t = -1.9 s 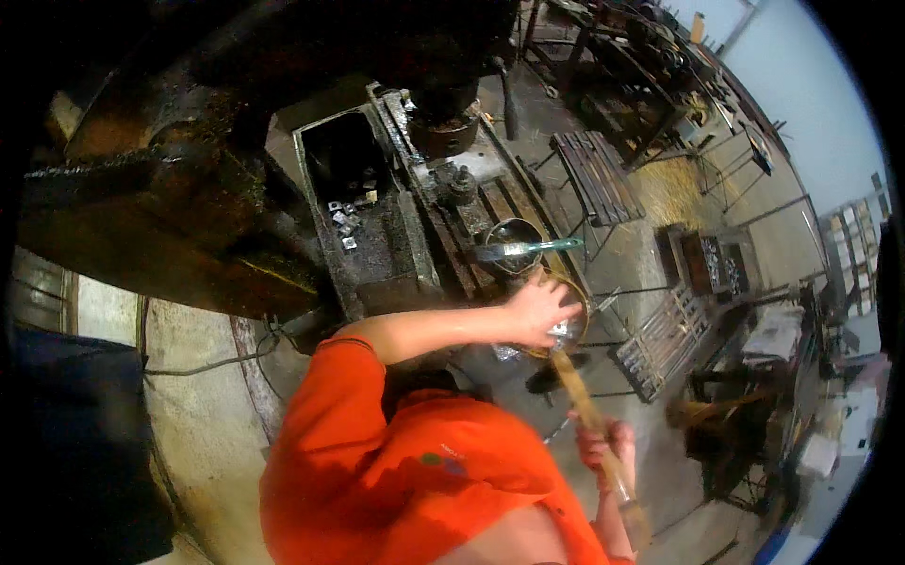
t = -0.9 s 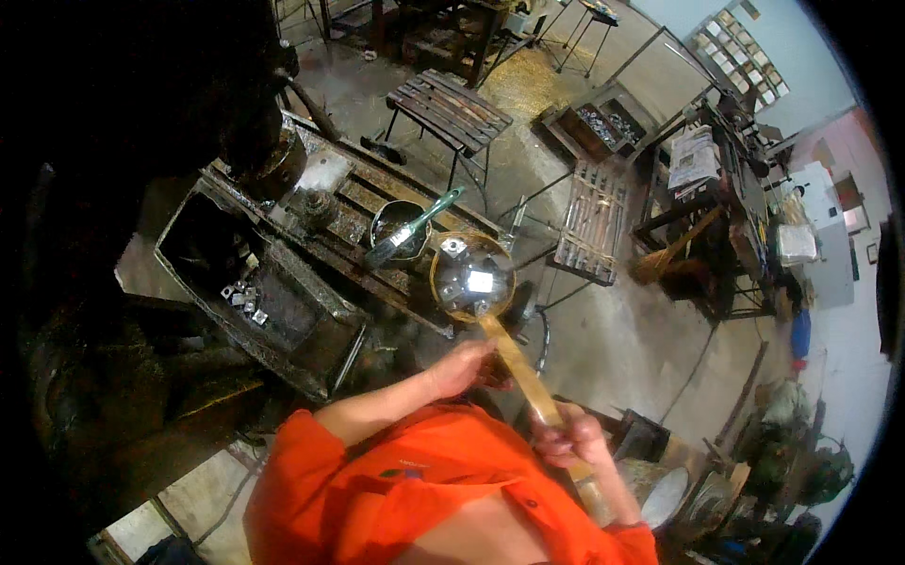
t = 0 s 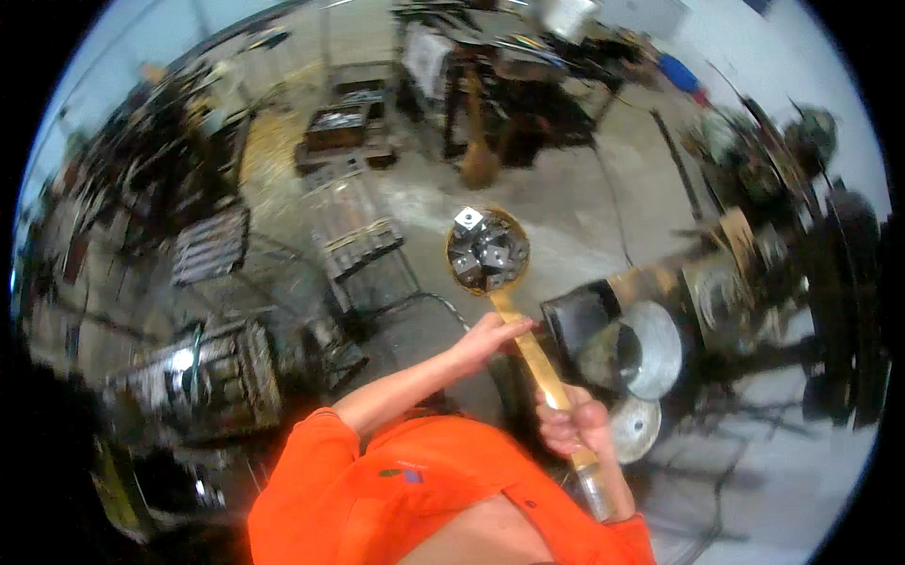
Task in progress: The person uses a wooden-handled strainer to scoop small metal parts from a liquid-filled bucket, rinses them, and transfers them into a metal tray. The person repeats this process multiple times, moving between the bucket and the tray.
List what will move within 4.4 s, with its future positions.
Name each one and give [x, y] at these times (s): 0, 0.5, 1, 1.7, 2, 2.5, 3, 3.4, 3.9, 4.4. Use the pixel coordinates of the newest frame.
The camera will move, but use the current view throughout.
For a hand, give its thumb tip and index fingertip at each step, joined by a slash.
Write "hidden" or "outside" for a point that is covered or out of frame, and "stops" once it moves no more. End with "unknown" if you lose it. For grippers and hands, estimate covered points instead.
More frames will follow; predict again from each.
wooden-handled wire strainer: [506, 309] [644, 350] [651, 384] [658, 382] [656, 379] [643, 372] [619, 380] [610, 376] [605, 398] [614, 365]
batch of small square metal parts: [486, 249] [662, 308] [667, 349] [678, 356] [676, 348] [659, 340] [633, 349] [632, 350] [616, 365] [632, 343]
left hand: [525, 322]/[532, 327] [618, 274]/[630, 264] [665, 338]/[667, 334] [646, 358]/[665, 359] [648, 335]/[657, 324] [633, 294]/[641, 290] [633, 312]/[635, 307] [646, 321]/[651, 319] [646, 324]/[653, 325] [649, 317]/[655, 315]
right hand: [584, 417]/[549, 397] [627, 448]/[618, 419] [632, 465]/[628, 445] [646, 457]/[630, 433] [643, 451]/[627, 429] [632, 435]/[625, 418] [611, 421]/[609, 411] [605, 420]/[603, 408] [596, 431]/[587, 426] [606, 409]/[600, 403]

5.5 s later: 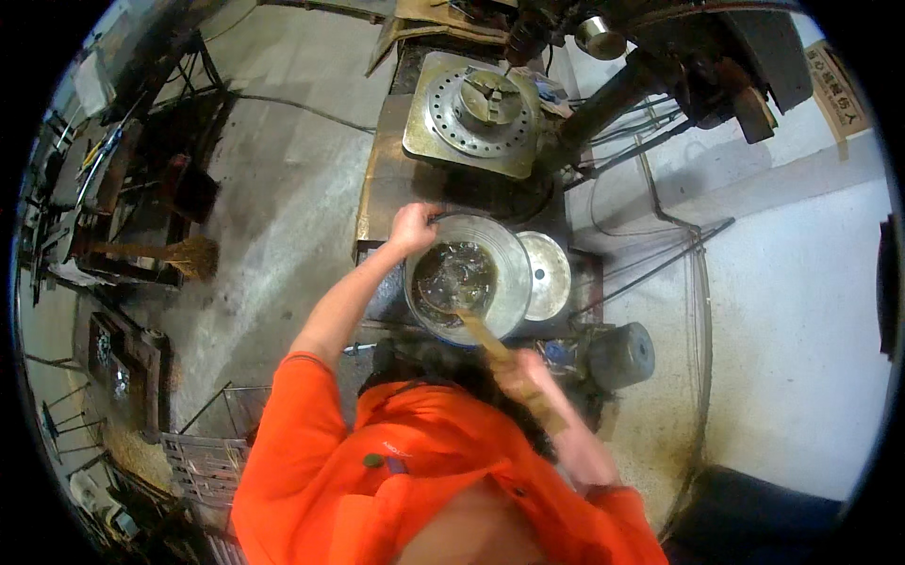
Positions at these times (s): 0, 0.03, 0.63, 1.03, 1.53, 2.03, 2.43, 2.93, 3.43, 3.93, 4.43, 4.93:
wooden-handled wire strainer: [472, 325] [474, 324] [480, 323] [468, 333] [483, 332] [480, 327] [486, 337] [499, 348] [499, 339] [511, 348] [499, 347] [501, 352]
batch of small square metal parts: [454, 280] [454, 279] [458, 291] [450, 295] [459, 294] [455, 281] [468, 285] [483, 294] [477, 291] [491, 299] [481, 298] [482, 301]
right hand: [516, 356]/[500, 359] [519, 360]/[502, 362] [532, 355]/[513, 357] [528, 350]/[504, 356] [514, 354]/[504, 358] [536, 376]/[509, 375] [542, 423]/[513, 408] [553, 442]/[530, 427] [538, 425]/[520, 411] [557, 428]/[527, 413] [547, 433]/[528, 424] [559, 438]/[530, 426]

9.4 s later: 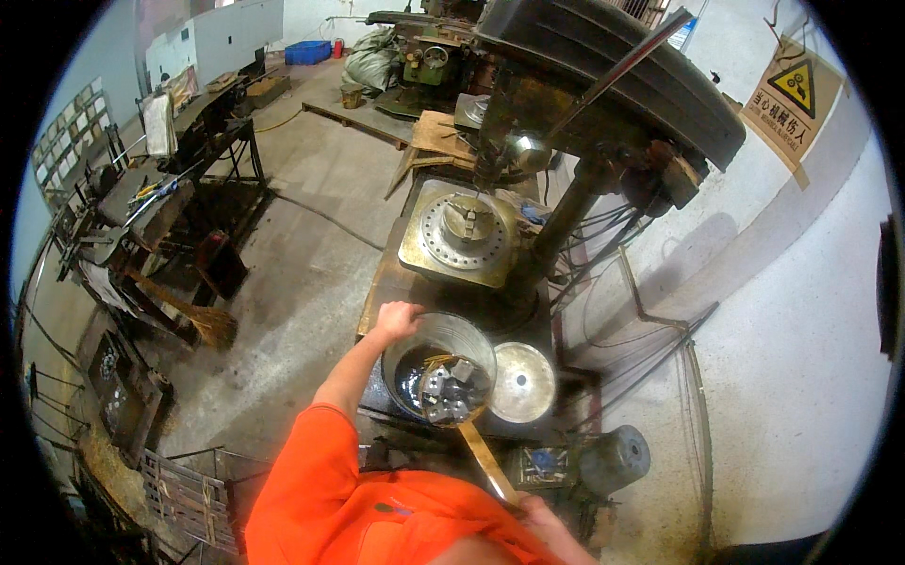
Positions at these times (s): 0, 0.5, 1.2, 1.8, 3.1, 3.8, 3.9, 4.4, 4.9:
wooden-handled wire strainer: [470, 432] [471, 431] [471, 432] [471, 432] [482, 397] [502, 402] [505, 402] [498, 404] [497, 403]
batch of small square metal parts: [452, 388] [454, 388] [454, 389] [453, 389] [451, 346] [471, 349] [474, 346] [469, 348] [464, 348]
left hand: [423, 321]/[421, 311] [425, 321]/[422, 310] [420, 322]/[422, 312] [421, 322]/[424, 312] [477, 427]/[499, 423] [546, 408]/[566, 416] stops
right hand: [516, 501]/[497, 499] [516, 502]/[500, 499] [514, 506]/[499, 499] [517, 505]/[498, 499] [585, 468]/[539, 460] [584, 486]/[538, 476] [587, 494]/[536, 479] [573, 508]/[520, 486] [580, 494]/[532, 484]

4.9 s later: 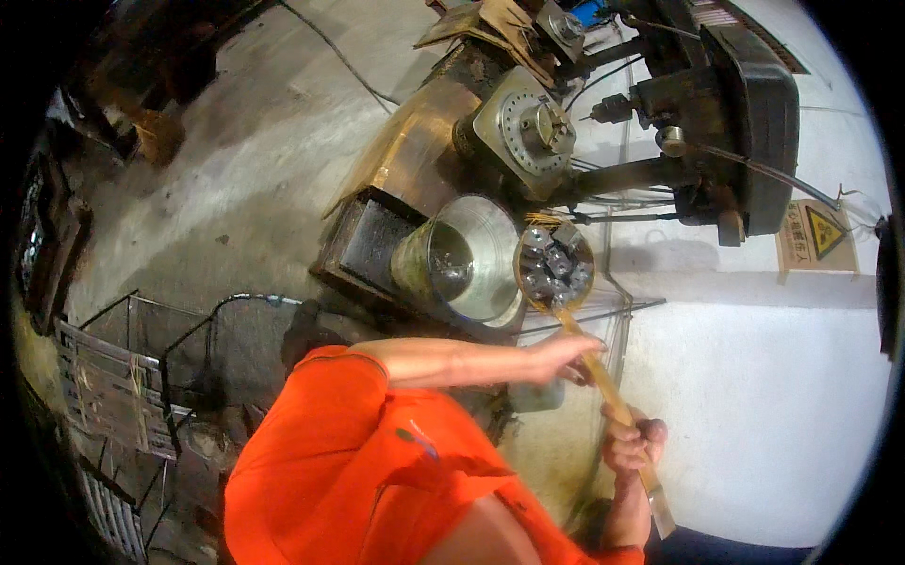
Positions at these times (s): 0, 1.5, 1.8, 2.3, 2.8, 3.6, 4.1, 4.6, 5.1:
wooden-handled wire strainer: [571, 328] [591, 322] [547, 273] [236, 109] [135, 109] hidden hidden hidden hidden
batch of small square metal parts: [554, 264] [571, 254] [506, 177] [188, 93] [114, 128] hidden hidden hidden hidden
left hand: [602, 345]/[605, 354] [621, 335]/[621, 349] [590, 298]/[587, 323] [236, 124]/[245, 130] [91, 356]/[94, 354] [55, 355]/[58, 356] [46, 309]/[54, 316] [43, 302]/[50, 307] [60, 315]/[64, 319]
right hand: [659, 426]/[615, 412] [670, 441]/[628, 417] [658, 441]/[594, 403] [324, 80]/[286, 111] [151, 83]/[148, 94] unknown

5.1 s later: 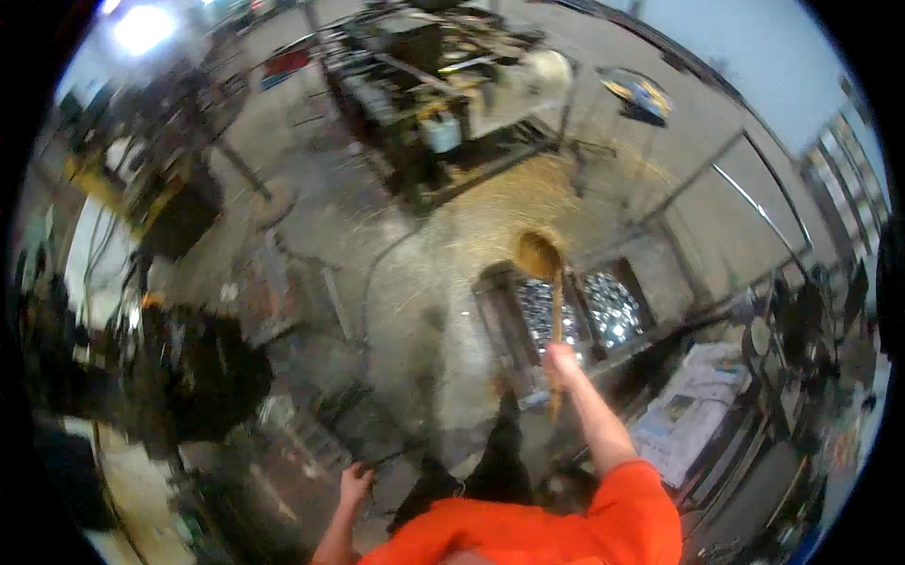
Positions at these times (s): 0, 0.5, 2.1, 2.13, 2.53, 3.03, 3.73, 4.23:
wooden-handled wire strainer: [554, 294] [396, 296] [203, 425] [203, 424] [196, 415] [184, 465] [167, 470] [161, 470]
left hand: [372, 474]/[372, 468] outside [213, 545]/[212, 539] [207, 542]/[206, 536] [136, 457]/[133, 448] [127, 378]/[130, 368] [137, 336]/[137, 319] [150, 318]/[152, 313]
right hand: [554, 344]/[556, 349] [416, 359]/[425, 361] [220, 447]/[223, 454] [217, 450]/[221, 456] [211, 451]/[213, 452] [189, 505]/[197, 498] [157, 518]/[165, 512] [142, 508]/[145, 500]

